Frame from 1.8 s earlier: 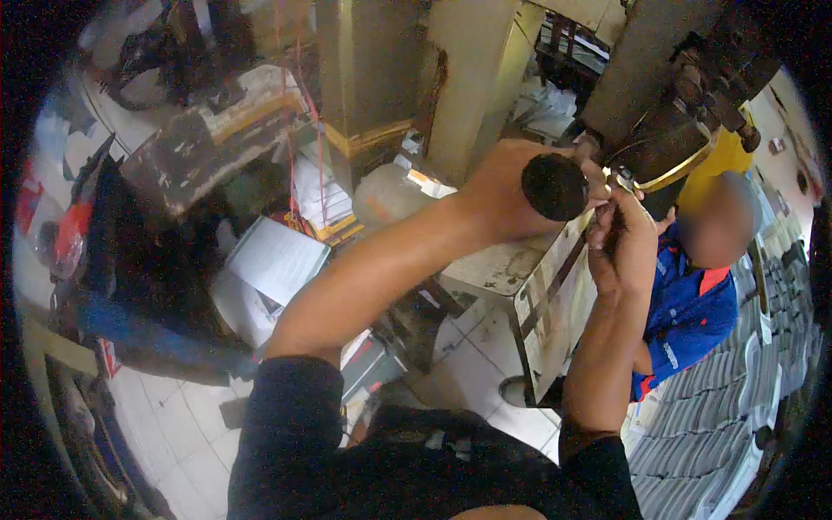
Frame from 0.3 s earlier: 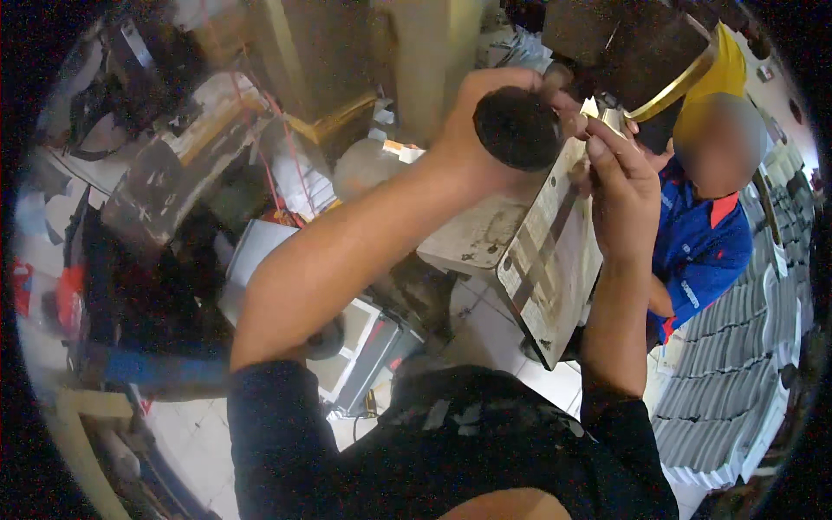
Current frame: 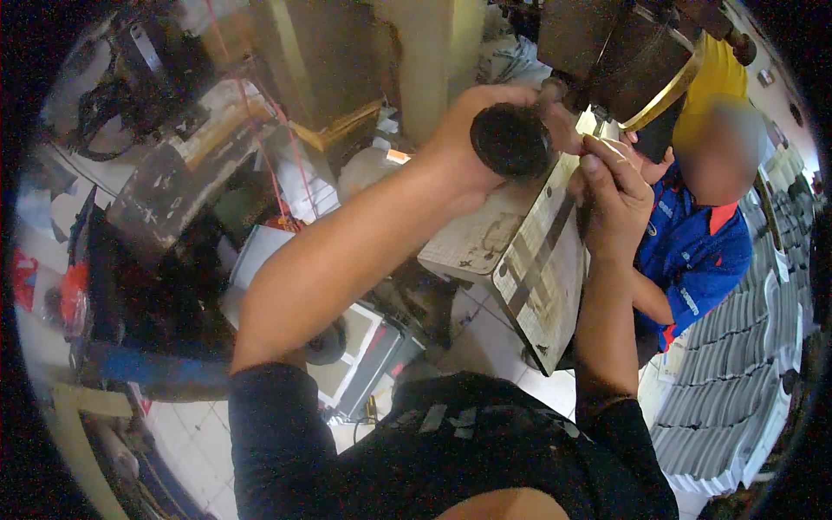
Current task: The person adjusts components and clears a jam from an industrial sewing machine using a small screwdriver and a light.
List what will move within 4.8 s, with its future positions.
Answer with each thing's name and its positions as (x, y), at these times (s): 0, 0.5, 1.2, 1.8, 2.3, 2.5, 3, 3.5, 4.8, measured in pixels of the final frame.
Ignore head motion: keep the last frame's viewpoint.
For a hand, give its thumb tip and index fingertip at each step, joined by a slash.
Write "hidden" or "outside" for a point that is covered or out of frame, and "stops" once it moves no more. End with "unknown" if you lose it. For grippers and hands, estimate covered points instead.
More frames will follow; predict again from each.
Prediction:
thin metal wire: (588, 138) (593, 143) (587, 122) (585, 121) (594, 124) (596, 126) (601, 125) (604, 126) (620, 98)
left hand: (573, 132)/(565, 121) (577, 162)/(564, 140) (568, 142)/(566, 124) (562, 140)/(560, 130) (568, 137)/(560, 123) (574, 135)/(565, 121) (569, 140)/(572, 123) (579, 138)/(560, 124) (550, 160)/(547, 143)
right hand: (581, 160)/(576, 139) (606, 141)/(593, 150) (588, 119)/(587, 138) (587, 121)/(578, 140) (592, 115)/(577, 129) (593, 115)/(578, 126) (595, 125)/(585, 127) (602, 138)/(619, 126) (620, 125)/(620, 114)

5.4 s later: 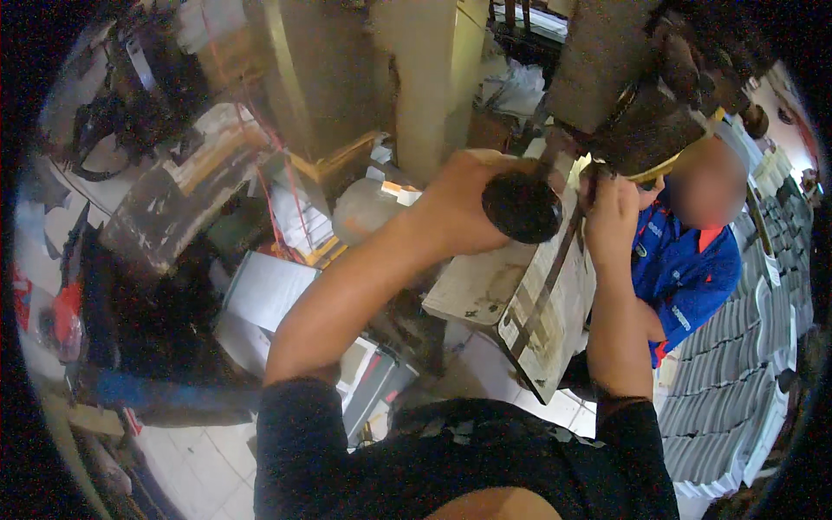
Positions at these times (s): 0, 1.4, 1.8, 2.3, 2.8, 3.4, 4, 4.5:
left hand: (545, 202)/(540, 187) (534, 200)/(530, 182) (561, 218)/(569, 196) (556, 215)/(570, 191) (545, 198)/(542, 201) (526, 194)/(534, 185) (499, 178)/(525, 186) (479, 158)/(505, 160)
right hand: (605, 167)/(589, 171) (568, 330)/(558, 310) (575, 319)/(568, 308) (580, 305)/(577, 296) (550, 329)/(561, 304) (512, 420)/(523, 367) (515, 431)/(528, 382) (510, 431)/(523, 383)

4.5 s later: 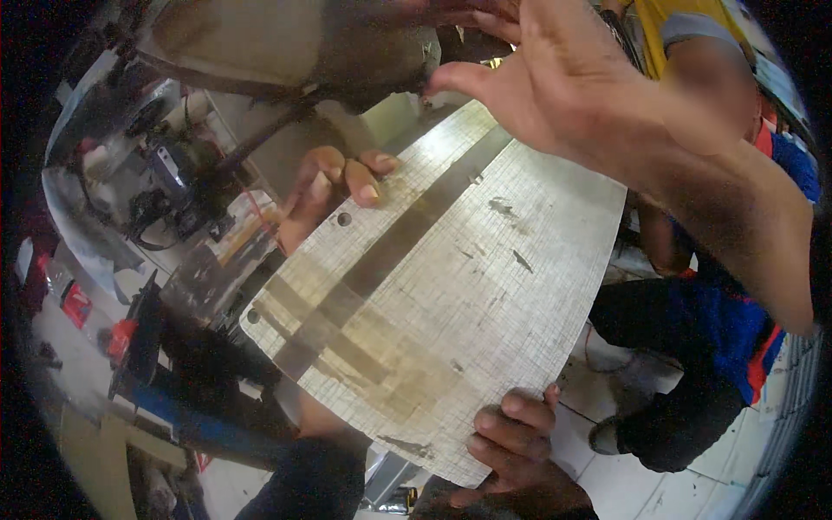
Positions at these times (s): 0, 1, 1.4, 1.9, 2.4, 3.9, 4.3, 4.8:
left hand: (301, 171)/(323, 161) (318, 183)/(342, 177) (335, 168)/(355, 163) (307, 171)/(326, 166) (309, 181)/(335, 178) (371, 173)/(380, 172) (375, 169)/(386, 169) (360, 171)/(381, 169)
right hand: (440, 509)/(469, 448) (442, 510)/(472, 447) (458, 497)/(488, 432) (457, 484)/(466, 431) (446, 499)/(465, 445) (481, 454)/(529, 400) (481, 459)/(530, 409) (484, 457)/(532, 410)

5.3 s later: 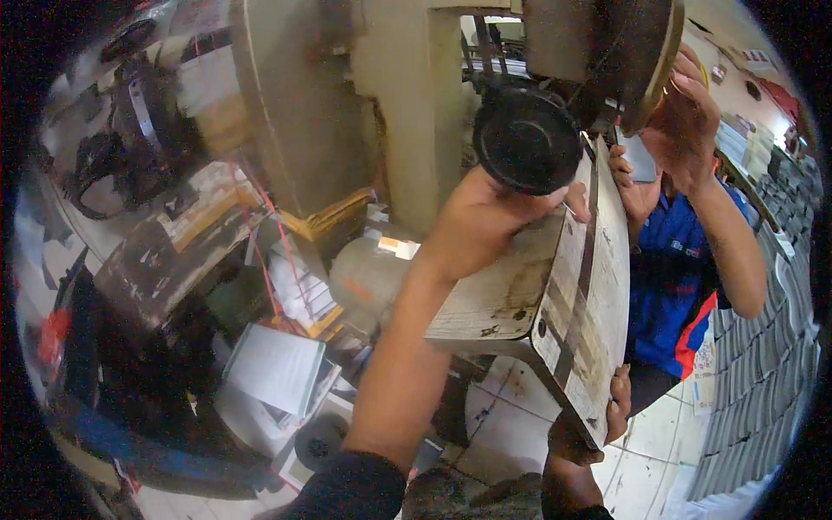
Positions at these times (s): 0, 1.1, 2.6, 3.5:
left hand: (564, 188)/(562, 188) (550, 181)/(558, 180) (560, 173)/(567, 179) (592, 227)/(613, 187)
right hand: (571, 430)/(597, 388) (570, 437)/(600, 403) (585, 428)/(616, 402) (613, 420)/(644, 407)

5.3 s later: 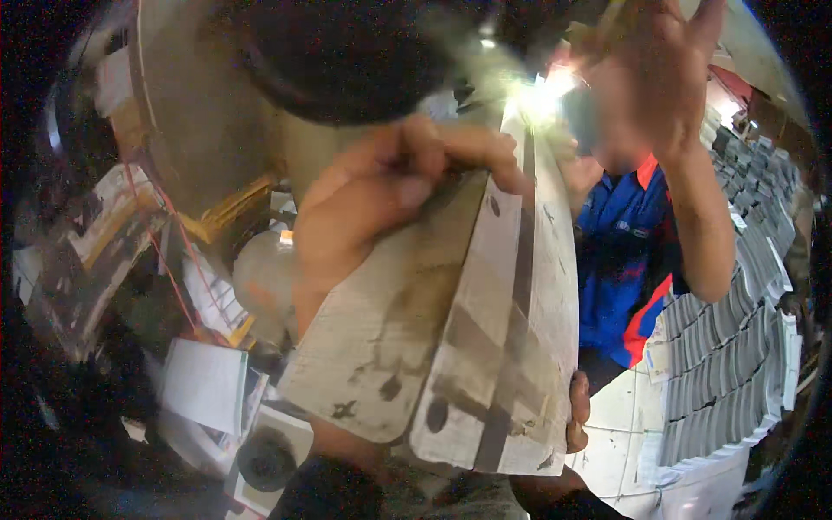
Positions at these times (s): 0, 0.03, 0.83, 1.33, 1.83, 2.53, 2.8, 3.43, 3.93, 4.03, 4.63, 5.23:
left hand: (417, 198)/(448, 180) (413, 197)/(450, 177) (355, 195)/(371, 217) (336, 193)/(363, 222) (343, 180)/(386, 202) (353, 171)/(393, 203) (362, 171)/(392, 206) (418, 215)/(430, 224) (432, 246)/(437, 239) (408, 249)/(419, 246) (416, 258)/(426, 230) (391, 227)/(404, 240)
right hand: (515, 431)/(547, 410) (514, 431)/(545, 410) (485, 471)/(491, 456) (504, 480)/(513, 454) (470, 466)/(506, 469) (479, 474)/(494, 471) (490, 463)/(499, 453) (681, 39)/(700, 2) (679, 13)/outside (676, 88)/(680, 43) (521, 457)/(536, 443) (489, 458)/(517, 457)

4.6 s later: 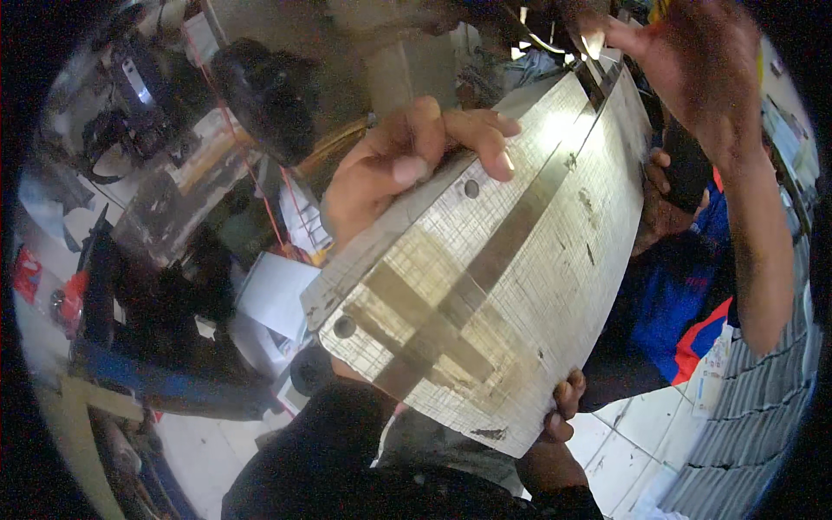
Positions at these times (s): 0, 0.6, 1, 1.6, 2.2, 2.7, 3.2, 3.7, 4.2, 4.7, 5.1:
left hand: (400, 198)/(422, 180) (386, 175)/(404, 185) (378, 179)/(394, 194) (373, 179)/(394, 191) (378, 175)/(389, 190) (408, 167)/(422, 182) (448, 163)/(456, 170) (427, 164)/(459, 158) (448, 174)/(460, 181) (416, 176)/(421, 186) (405, 169)/(426, 174)
right hand: (517, 417)/(535, 409) (495, 409)/(515, 416) (484, 419)/(510, 417) (538, 415)/(548, 402) (534, 402)/(539, 391) (539, 398)/(546, 381) (620, 97)/(619, 94) (613, 69)/(612, 65) (615, 94)/(608, 72) (597, 89)/(602, 75) (585, 75)/(602, 63)

